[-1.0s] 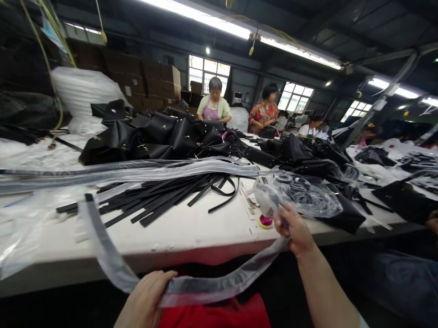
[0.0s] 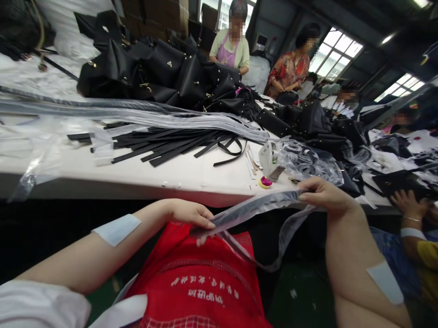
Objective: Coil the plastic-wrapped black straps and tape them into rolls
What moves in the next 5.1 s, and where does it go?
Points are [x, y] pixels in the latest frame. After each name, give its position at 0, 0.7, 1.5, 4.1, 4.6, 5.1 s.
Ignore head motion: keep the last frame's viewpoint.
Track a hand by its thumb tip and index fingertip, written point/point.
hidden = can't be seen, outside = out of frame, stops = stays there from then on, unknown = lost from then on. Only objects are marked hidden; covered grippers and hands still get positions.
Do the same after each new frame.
plastic-wrapped black strap: [257, 206] [234, 196] [223, 180] hidden hidden [225, 197]
left hand: [217, 230]/[211, 241] [208, 196]/[202, 210] [206, 177]/[210, 184] unknown
right hand: [297, 199]/[296, 203] [262, 202]/[253, 190] [227, 202]/[207, 207] unknown

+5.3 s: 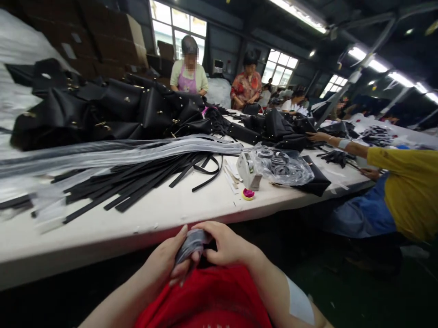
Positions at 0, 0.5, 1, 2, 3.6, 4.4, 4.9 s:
plastic-wrapped black strap: [192, 244] [165, 236] [190, 239] [199, 244] [198, 277] [191, 293] [192, 293]
white paper strip: hidden hidden hidden hidden [227, 176] [193, 254] [224, 271]
left hand: [188, 225]/[200, 261] [154, 213]/[169, 208] [184, 218]/[193, 249] [199, 235]/[199, 265] [199, 261]/[196, 275] [194, 262]/[196, 275] [196, 264]/[197, 275]
right hand: [204, 253]/[192, 231] [180, 283]/[177, 288] [210, 224]/[206, 223] [222, 223]/[217, 218] [235, 188]/[233, 191] [214, 270]/[206, 266] [224, 275]/[218, 274]

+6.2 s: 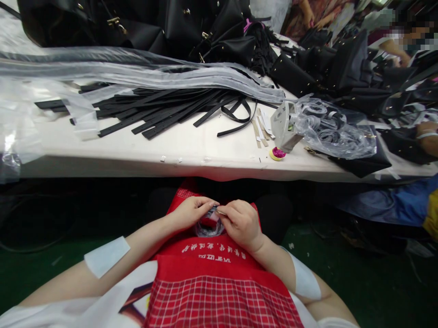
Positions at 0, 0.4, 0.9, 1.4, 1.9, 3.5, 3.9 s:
plastic-wrapped black strap: [208, 222] [213, 222] [215, 218] [217, 219] [216, 218] hidden [228, 191]
white paper strip: [215, 212] [219, 204] [219, 204] [222, 208] [219, 211] hidden [222, 193]
left hand: [216, 204]/[218, 210] [221, 210]/[220, 218] [220, 209]/[224, 209] [223, 209]/[224, 217] [222, 212]/[218, 201] unknown
right hand: [220, 213]/[217, 212] [222, 195]/[222, 206] [216, 200]/[216, 203] [218, 200]/[216, 201] [220, 211]/[219, 207] [300, 134]/[296, 140] [297, 139]/[294, 145]

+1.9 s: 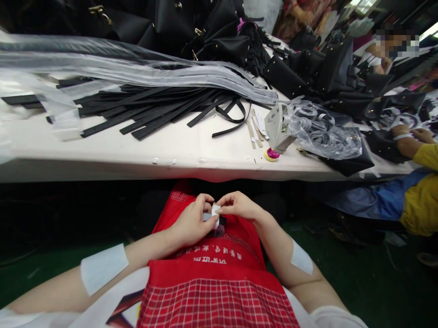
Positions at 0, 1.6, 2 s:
plastic-wrapped black strap: [213, 221] hidden [225, 194]
white paper strip: [216, 214] hidden [219, 196]
right hand: [217, 214]/[215, 209] [294, 136]/[289, 141] [290, 140]/[287, 146]

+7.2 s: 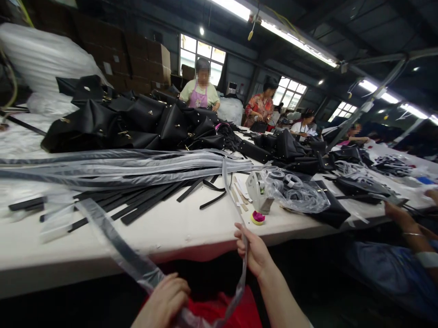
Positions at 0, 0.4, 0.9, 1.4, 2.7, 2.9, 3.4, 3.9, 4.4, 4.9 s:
plastic-wrapped black strap: [195, 321] outside outside [214, 311] [188, 258] [187, 269] [239, 294] [193, 270] outside hidden
left hand: [167, 304]/[183, 299] [151, 288]/[151, 289] outside/[220, 283] outside [160, 238]/[173, 228] [190, 241]/[195, 226] [231, 306]/[228, 321] [179, 253]/[199, 263] outside outside
right hand: [241, 225]/[237, 224] [268, 236]/[264, 246] outside [213, 314]/[205, 298] [210, 304]/[210, 308] unknown

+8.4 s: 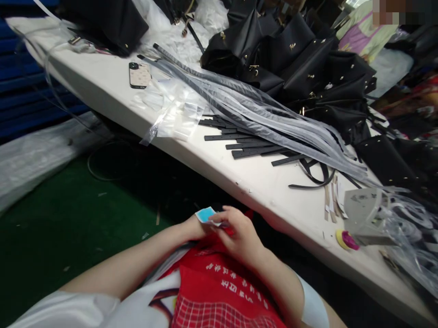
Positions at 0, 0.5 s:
blue and white adhesive patch: [207, 216] [222, 246]
left hand: [226, 223]/[216, 231] [230, 238]/[224, 241]
right hand: [217, 228]/[212, 223] [227, 253]/[216, 250]

